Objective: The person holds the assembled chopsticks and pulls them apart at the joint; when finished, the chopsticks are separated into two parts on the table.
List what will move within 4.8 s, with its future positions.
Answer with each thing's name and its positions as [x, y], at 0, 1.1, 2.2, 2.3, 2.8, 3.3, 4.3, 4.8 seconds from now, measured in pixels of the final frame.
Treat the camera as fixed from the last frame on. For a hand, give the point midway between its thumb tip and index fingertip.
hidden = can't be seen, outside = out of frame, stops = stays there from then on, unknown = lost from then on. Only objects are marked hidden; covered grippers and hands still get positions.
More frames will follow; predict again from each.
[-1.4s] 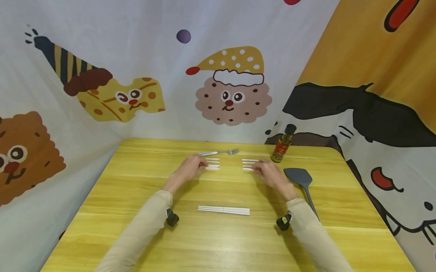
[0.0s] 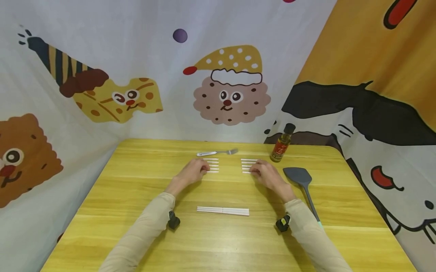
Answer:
white chopstick tip half: [210, 207] [210, 207] [215, 205] [215, 205] [216, 202] [199, 191] [205, 174] [206, 175]
white chopstick handle half: [236, 209] [236, 209] [232, 205] [232, 205] [232, 200] [261, 185] [255, 177] [252, 176]
left hand: [208, 171] [211, 193] [215, 209] [215, 208] [216, 205] [197, 193] [202, 173] [204, 175]
right hand: [252, 173] [239, 198] [233, 205] [233, 205] [234, 201] [262, 187] [257, 177] [253, 176]

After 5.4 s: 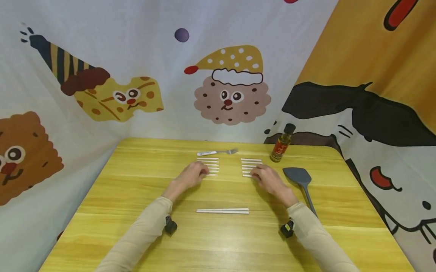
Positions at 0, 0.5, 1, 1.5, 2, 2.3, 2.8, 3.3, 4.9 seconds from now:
white chopstick tip half: [210, 210] [210, 210] [210, 210] [210, 210] [210, 210] [210, 210] [216, 209] [215, 207] [155, 180]
white chopstick handle half: [236, 209] [236, 209] [236, 209] [236, 209] [236, 209] [236, 209] [231, 209] [231, 205] [277, 187]
left hand: [208, 175] [209, 175] [206, 174] [204, 180] [212, 198] [216, 207] [217, 210] [217, 208] [154, 183]
right hand: [253, 177] [253, 177] [253, 176] [243, 186] [235, 200] [233, 209] [232, 210] [232, 205] [279, 188]

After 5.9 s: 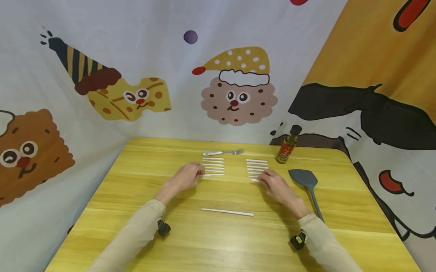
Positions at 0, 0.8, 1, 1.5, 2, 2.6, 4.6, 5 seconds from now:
white chopstick tip half: [204, 175] [214, 178] stops
white chopstick tip half: [215, 210] [215, 210] [215, 210] [215, 210] [215, 210] [218, 210] hidden [195, 184]
white chopstick handle half: [240, 214] [240, 214] [240, 214] [240, 214] [240, 214] [234, 212] [274, 196] [262, 188]
left hand: [203, 177] [212, 180] [213, 181] [214, 179] [218, 186] [220, 207] unknown
right hand: [260, 181] [257, 182] [258, 181] [256, 179] [244, 193] [236, 211] [275, 198] [264, 189]

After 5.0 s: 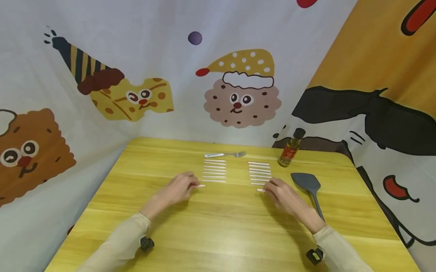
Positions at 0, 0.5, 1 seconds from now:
white chopstick tip half: [197, 187] [208, 184] [212, 185]
left hand: [198, 187] [210, 185] [214, 185]

